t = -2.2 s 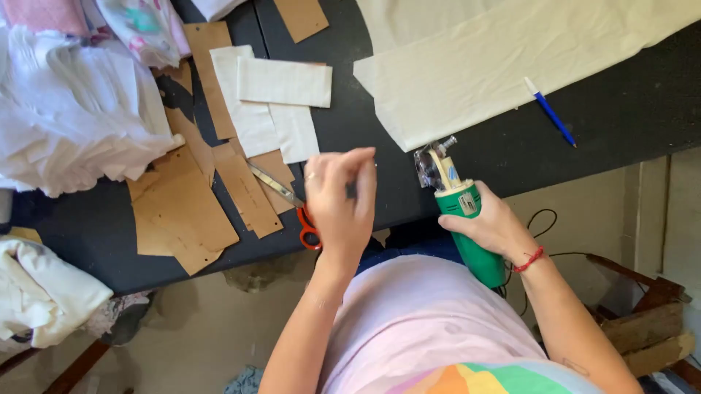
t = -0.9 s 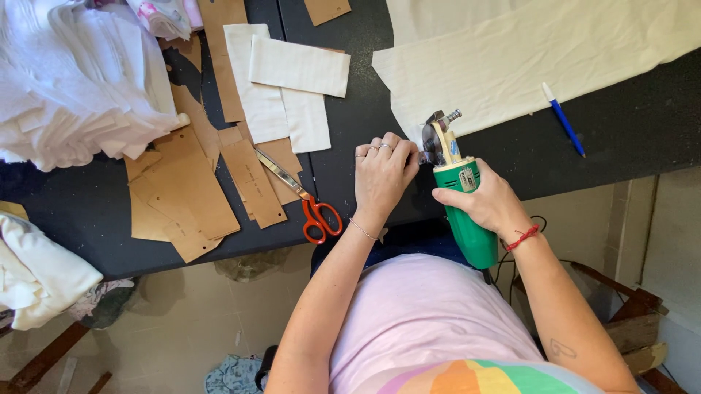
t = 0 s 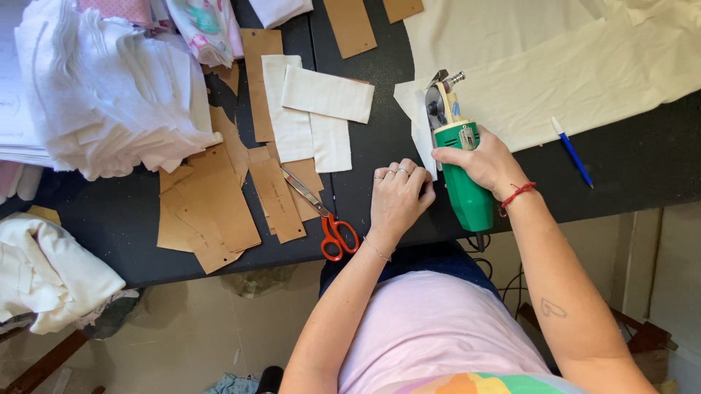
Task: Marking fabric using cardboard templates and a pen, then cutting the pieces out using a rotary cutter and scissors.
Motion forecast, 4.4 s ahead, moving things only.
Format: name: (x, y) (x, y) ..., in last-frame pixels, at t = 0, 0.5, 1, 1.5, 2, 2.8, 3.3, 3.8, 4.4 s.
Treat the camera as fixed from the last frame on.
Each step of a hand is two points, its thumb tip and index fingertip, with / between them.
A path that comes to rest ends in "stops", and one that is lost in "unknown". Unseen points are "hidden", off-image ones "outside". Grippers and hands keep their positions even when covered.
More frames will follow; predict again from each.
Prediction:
green rotary cutter: (459, 159) (452, 131) (514, 240) (513, 216) (508, 195) (494, 128) (518, 180) (544, 220) (547, 203)
large cream fabric sheet: (548, 60) (575, 53) stops
thin cream fabric scrap: (416, 120) (397, 109) stops
left hand: (424, 180)/(422, 181) (414, 172)/(412, 172) (432, 176)/(445, 167) (458, 191)/(468, 161) (458, 191)/(467, 161) (456, 192)/(465, 161) (455, 192)/(462, 159) (482, 187)/(498, 152) (481, 188)/(494, 154)
right hand: (422, 154)/(452, 143) (418, 135)/(444, 121) (492, 249)/(510, 230) (487, 219)/(509, 200) (480, 197)/(504, 183) (457, 131)/(481, 120) (489, 192)/(508, 166) (519, 223)/(537, 208) (522, 208)/(538, 189)

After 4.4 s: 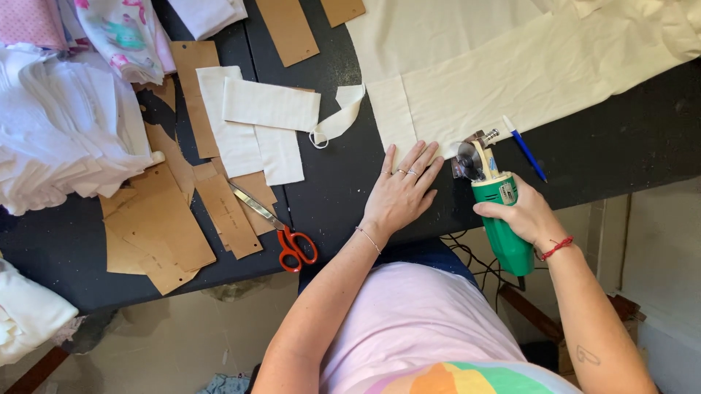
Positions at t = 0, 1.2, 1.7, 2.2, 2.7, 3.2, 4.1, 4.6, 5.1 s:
green rotary cutter: (497, 204) (480, 134) (488, 108) (506, 39) (500, 37) (472, 43) (436, 50) (416, 55) (475, 67)
right hand: (472, 211)/(490, 189) (449, 141)/(471, 126) (460, 125)/(478, 99) (515, 68)/(495, 46) (516, 63)/(489, 43) (489, 66)/(461, 47) (454, 76)/(427, 49) (436, 78)/(408, 53) (488, 99)/(467, 65)

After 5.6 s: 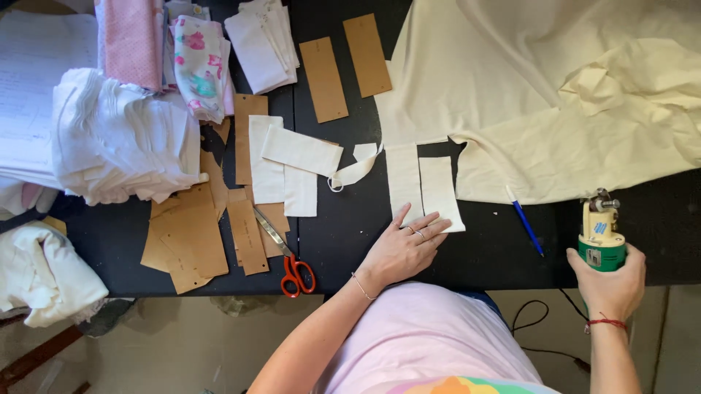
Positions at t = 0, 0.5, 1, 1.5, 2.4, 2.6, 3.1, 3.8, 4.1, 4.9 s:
orange-handled scissors: (289, 255) (289, 255) (289, 255) (289, 255) (289, 255) (289, 255) (289, 255) (371, 248) (448, 209) (419, 212)
thin cream fabric scrap: (356, 169) (356, 169) (356, 169) (356, 169) (376, 153) (375, 164) (368, 174) (366, 180) (367, 178) (312, 309)
cream fabric rectangle: (404, 181) (404, 181) (404, 181) (411, 185) (318, 77) stops
cream fabric rectangle: (439, 192) (447, 167) (368, 26) (371, 59) stops
left hand: (435, 248)/(445, 236) (438, 166)/(451, 166) (385, 74)/(394, 73) (419, 207)/(400, 196) (384, 166)/(370, 146) (376, 175)/(367, 164) (369, 186)/(365, 171) (366, 190)/(368, 175) (364, 184)/(365, 173) (306, 313)/(310, 305)
right hand: (571, 252)/(618, 247) (575, 248)/(627, 236) (562, 212)/(578, 197) (434, 223)/(432, 217) (490, 230)/(487, 219) (551, 212)/(564, 202) (376, 267)/(373, 260) (396, 270)/(374, 243) (443, 236)/(442, 224) (423, 242)/(418, 224)

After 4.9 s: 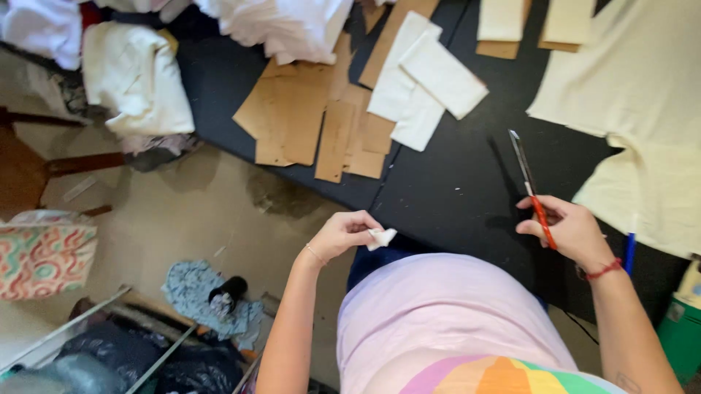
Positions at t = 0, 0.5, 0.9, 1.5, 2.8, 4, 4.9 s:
green rotary cutter: (685, 323) (685, 323) (685, 323) (685, 323) hidden outside outside
orange-handled scissors: (533, 197) (527, 223) (515, 222) (521, 216) (417, 206) (382, 178) (382, 178)
blue pen: (631, 246) (631, 246) (631, 246) (631, 246) (631, 246) (631, 246) (615, 250)
large cream fabric sheet: (635, 115) (635, 115) (635, 115) (635, 115) (635, 115) (635, 115) outside
left hand: (376, 238)/(381, 233) (374, 244)/(372, 249) (581, 151)/(575, 132) (551, 118)/(544, 106) (254, 209)/(250, 201) (583, 149)/(584, 135) (576, 218)/(568, 206)
right hand: (519, 228)/(521, 208) (529, 253)/(529, 227) (526, 247)/(525, 222) (536, 242)/(534, 218) (426, 232)/(424, 209) (675, 320)/outside (609, 276)/(621, 265)

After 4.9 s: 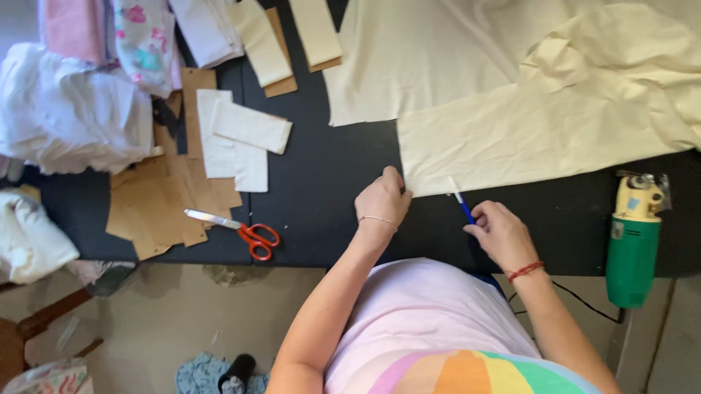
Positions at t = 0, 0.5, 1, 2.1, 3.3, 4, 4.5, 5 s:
blue pen: (463, 205) (457, 179) (424, 182) (434, 177) (429, 181) (425, 183) stops
large cream fabric sheet: (509, 93) (438, 93) stops
long white fabric piece: (216, 139) (216, 139) (216, 139) (185, 143) (135, 144) (33, 129) (145, 112) (156, 114)
long cardboard template: (195, 112) (195, 112) (190, 101) (116, 121) (66, 113) (66, 113) (66, 113) (164, 87)
left hand: (409, 194)/(397, 188) (281, 191)/(278, 196) (215, 145)/(200, 144) (157, 151)/(157, 150) (159, 144)/(148, 141) (125, 108)/(107, 102) (182, 129)/(184, 94) (202, 118)/(195, 118)
right hand: (468, 230)/(474, 216) (441, 199)/(440, 191) (413, 204)/(407, 197) (421, 197)/(416, 192) (418, 204)/(414, 197) (413, 203)/(410, 195) stops

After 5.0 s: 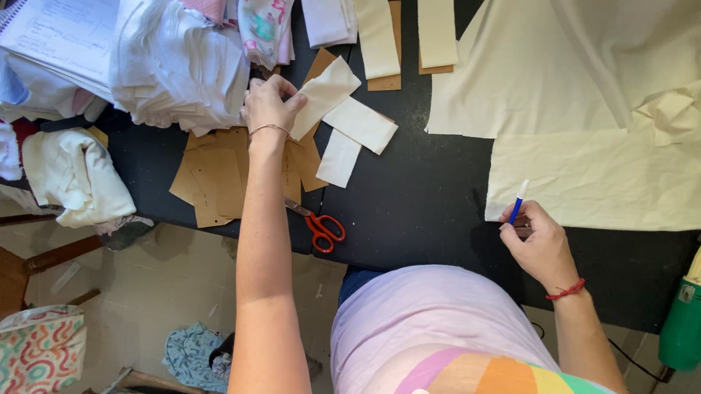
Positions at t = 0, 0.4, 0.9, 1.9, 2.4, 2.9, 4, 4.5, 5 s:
blue pen: (517, 207) (515, 207) (508, 204) (513, 206) (508, 205) (513, 208) (501, 205) (557, 195) (547, 189)
long white fabric piece: (325, 94) (295, 50) (289, 64) stops
folded white fabric rectangle: (360, 125) (360, 125) (368, 127) (308, 63) (315, 61) stops
folded white fabric rectangle: (338, 159) (338, 159) (338, 159) (338, 159) (363, 158) (309, 82) stops
long cardboard template: (319, 66) (292, 71) (275, 39) stops
wide rectangular cardboard template: (290, 175) (290, 175) (290, 175) (290, 175) (290, 175) hidden (324, 180) (529, 191) (559, 172)
left hand: (302, 98)/(294, 97) (278, 57)/(268, 54) (349, 118)/(331, 96) (300, 91)/(282, 89) (369, 168)/(343, 152) (293, 112)/(279, 96) (321, 170)/(316, 172) (490, 197)/(476, 193) (498, 174)/(490, 164)
right hand: (508, 227)/(504, 221) (507, 227)/(503, 219) (500, 223)/(498, 216) (506, 226)/(501, 218) (500, 225)/(497, 217) (503, 229)/(500, 221) (493, 228)/(488, 221) (538, 199)/(531, 199) (520, 196)/(530, 191)

